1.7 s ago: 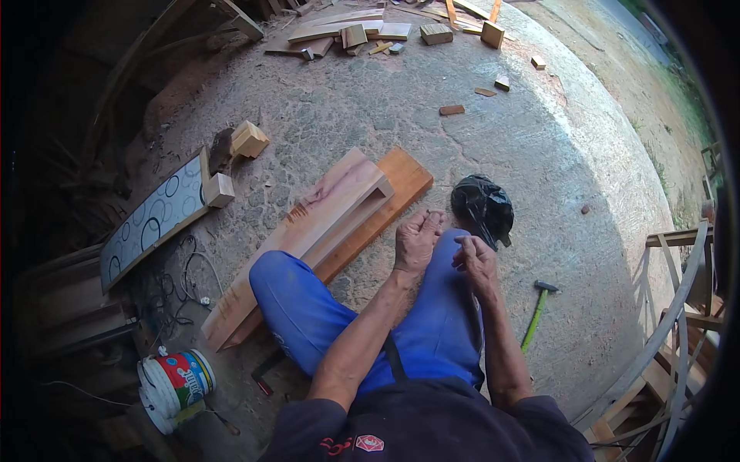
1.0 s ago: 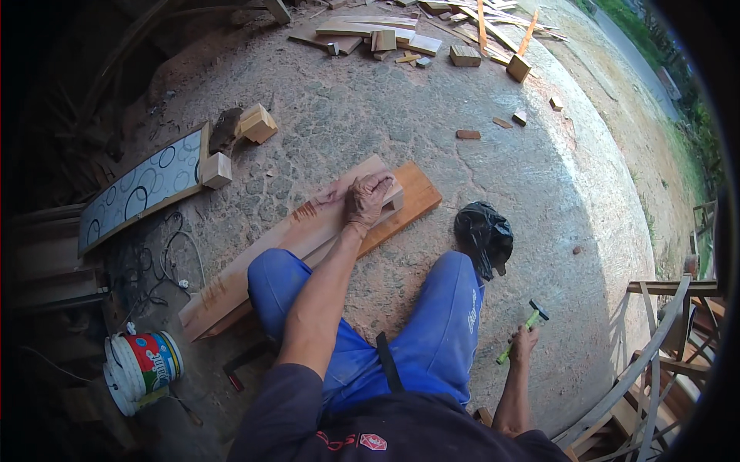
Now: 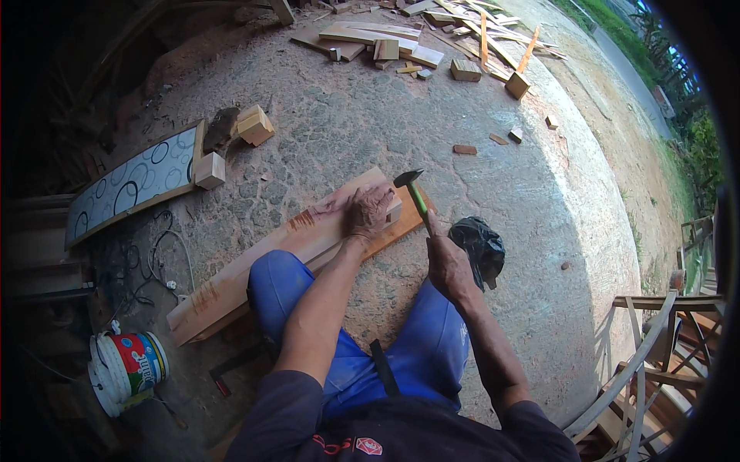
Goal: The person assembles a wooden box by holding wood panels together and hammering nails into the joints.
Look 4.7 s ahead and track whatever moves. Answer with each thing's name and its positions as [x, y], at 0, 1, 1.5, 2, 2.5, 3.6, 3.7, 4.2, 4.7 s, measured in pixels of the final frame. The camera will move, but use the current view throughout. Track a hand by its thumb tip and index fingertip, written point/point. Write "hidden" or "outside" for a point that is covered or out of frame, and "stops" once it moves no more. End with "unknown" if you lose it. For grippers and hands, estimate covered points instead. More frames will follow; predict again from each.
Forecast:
hammer with green handle: [420, 204] [418, 197] [413, 201] [412, 190] [438, 181] [410, 208] [415, 206] [443, 183] [416, 188]
left hand: [392, 194]/[390, 190] [397, 196]/[393, 190] [394, 211]/[395, 194] [391, 208]/[396, 196] [394, 211]/[394, 197] [378, 197]/[369, 177] [375, 194]/[368, 174] [384, 179]/[369, 172] [375, 180]/[368, 178]
right hand: [434, 248]/[435, 210] [436, 241]/[434, 206] [435, 243]/[433, 205] [435, 238]/[436, 197] [450, 234]/[460, 197] [434, 248]/[436, 211] [436, 243]/[436, 205] [423, 219]/[429, 199] [396, 216]/[395, 207]

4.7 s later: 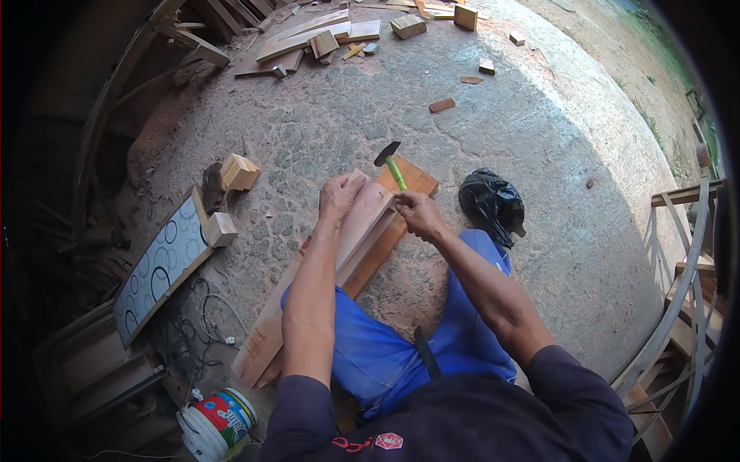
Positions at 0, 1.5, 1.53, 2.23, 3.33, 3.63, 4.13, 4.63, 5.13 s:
hammer with green handle: [398, 177] [400, 171] [398, 171] [427, 197] [426, 196] [415, 202] hidden [418, 185] [422, 194]
left hand: [364, 178]/[358, 179] [361, 178]/[350, 173] [363, 178]/[350, 172] [391, 207]/[353, 172] [360, 193]/[341, 179] [363, 195]/[346, 180] [364, 190]/[347, 176] [387, 197]/[359, 174] [390, 205]/[358, 175]
right hand: [398, 205]/[395, 195] [396, 190]/[402, 198] [402, 189]/[405, 192] [443, 215]/[433, 199] [445, 235]/[439, 202] [444, 242]/[427, 210] [527, 207]/[520, 180] [445, 227]/[433, 191] [441, 226]/[435, 198]

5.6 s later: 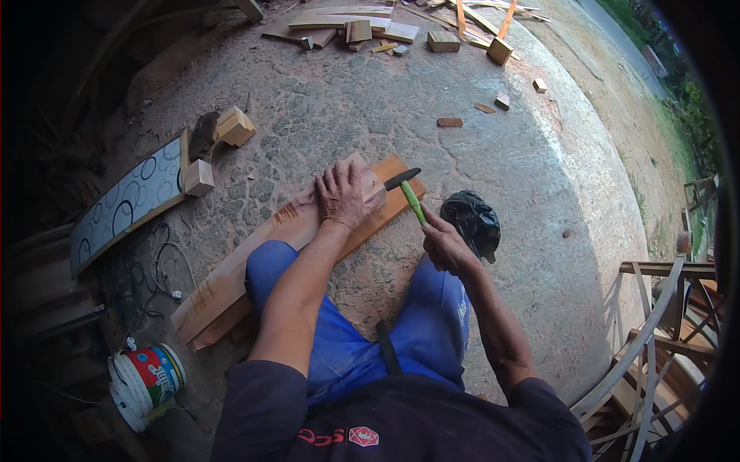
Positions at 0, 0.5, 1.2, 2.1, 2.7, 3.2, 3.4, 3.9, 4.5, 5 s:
hammer with green handle: [413, 201] [409, 193] [399, 206] [404, 202] [394, 221] [402, 178] [400, 168] [403, 179] stops
left hand: [373, 198]/[352, 162] [368, 188]/[346, 161] [368, 183]/[350, 164] [360, 170]/[346, 151] [350, 181]/[338, 163] [241, 217]/[233, 214] [204, 295]/[202, 310] unknown
right hand: [425, 224]/[422, 204] [424, 239]/[426, 205] [420, 237]/[417, 203] [422, 235]/[416, 201] [421, 259]/[413, 228] [386, 205]/[393, 193] [363, 186]/[368, 182] [377, 195]/[377, 191] [373, 197]/[376, 194] [379, 198]/[378, 193]

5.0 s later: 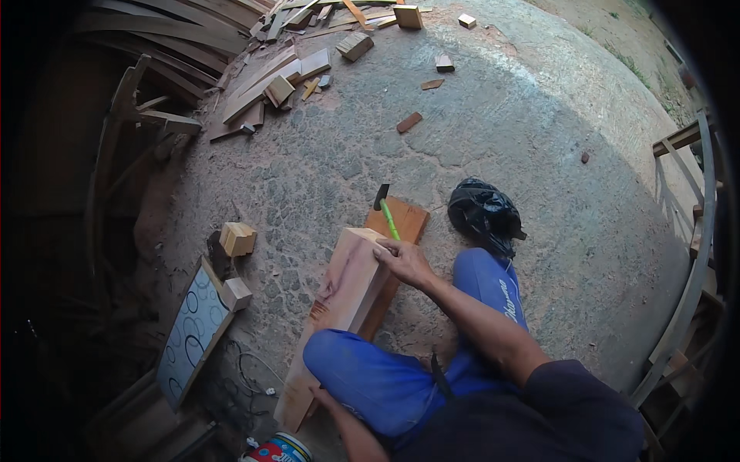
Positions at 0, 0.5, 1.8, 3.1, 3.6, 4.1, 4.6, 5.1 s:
hammer with green handle: [390, 219] [388, 219] [403, 236] [400, 254] [414, 228] [392, 211] [355, 235] [331, 231]
small metal nail: hidden hidden hidden [355, 253] [326, 242] [327, 247] [334, 245] [337, 243]
right hand: [377, 252]/[377, 243] [376, 256]/[377, 248] [416, 265]/[421, 246] [381, 251]/[375, 238] [421, 259]/[427, 238] [414, 248]/[412, 236] [399, 259]/[371, 231] [388, 264]/[353, 240]

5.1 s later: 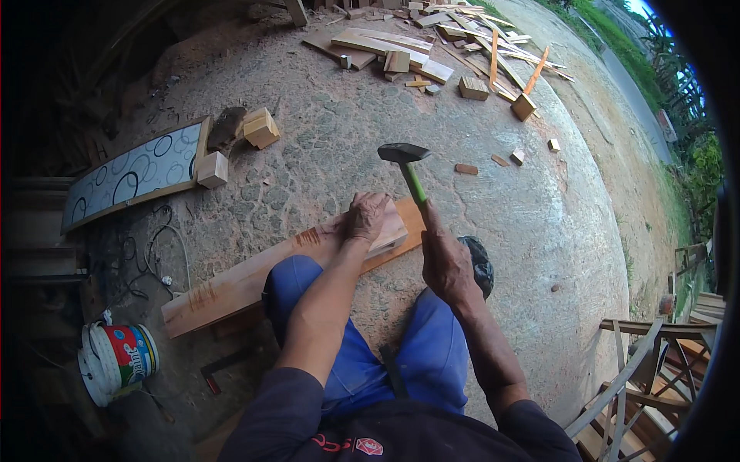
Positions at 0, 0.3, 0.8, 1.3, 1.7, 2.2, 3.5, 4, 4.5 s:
hammer with green handle: [414, 185] [408, 190] [413, 201] [408, 205] [420, 184] [406, 188] [651, 207] [682, 283] [606, 232]
left hand: [386, 199]/[384, 201] [387, 198]/[387, 200] [369, 197]/[367, 203] [367, 198]/[362, 210] [365, 207]/[360, 209] [355, 201]/[344, 216] [361, 202]/[357, 219] [365, 198]/[362, 216] [368, 201]/[363, 218]
right hand: [426, 242]/[428, 205] [424, 238]/[426, 203] [425, 244]/[426, 210] [435, 233]/[437, 208] [438, 243]/[442, 207] [388, 211]/[394, 204] [484, 215]/[520, 171] [533, 212]/[524, 195] [452, 224]/[464, 188]

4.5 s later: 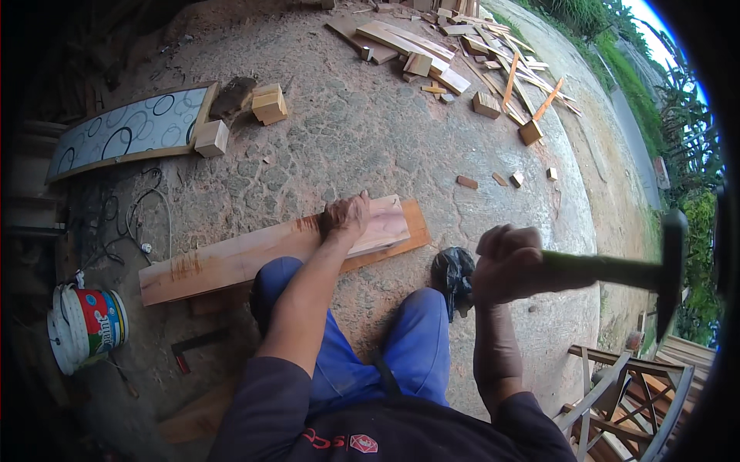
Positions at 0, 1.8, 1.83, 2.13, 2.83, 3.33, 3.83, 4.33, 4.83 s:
hammer with green handle: [601, 269] [391, 293] [388, 294] [383, 297] [378, 295] [377, 292] [369, 309] [361, 271] [357, 299]
long pale wooden box assembly: [283, 246] [285, 243] [282, 244] [276, 246] [349, 239] [347, 239] stops
left hand: [371, 198]/[362, 214] [271, 225]/[261, 223] [267, 227]/[257, 225] [256, 231]/[241, 231] [324, 273]/[325, 209] [321, 267]/[328, 206] [335, 214]/[325, 212] stops
right hand: [462, 238]/[481, 206] [390, 308]/[393, 294] [387, 307]/[390, 294] [381, 310]/[384, 298] [373, 308]/[378, 296] [375, 310]/[377, 304] [393, 307]/[408, 298] [381, 279]/[400, 267] [374, 283]/[392, 271]

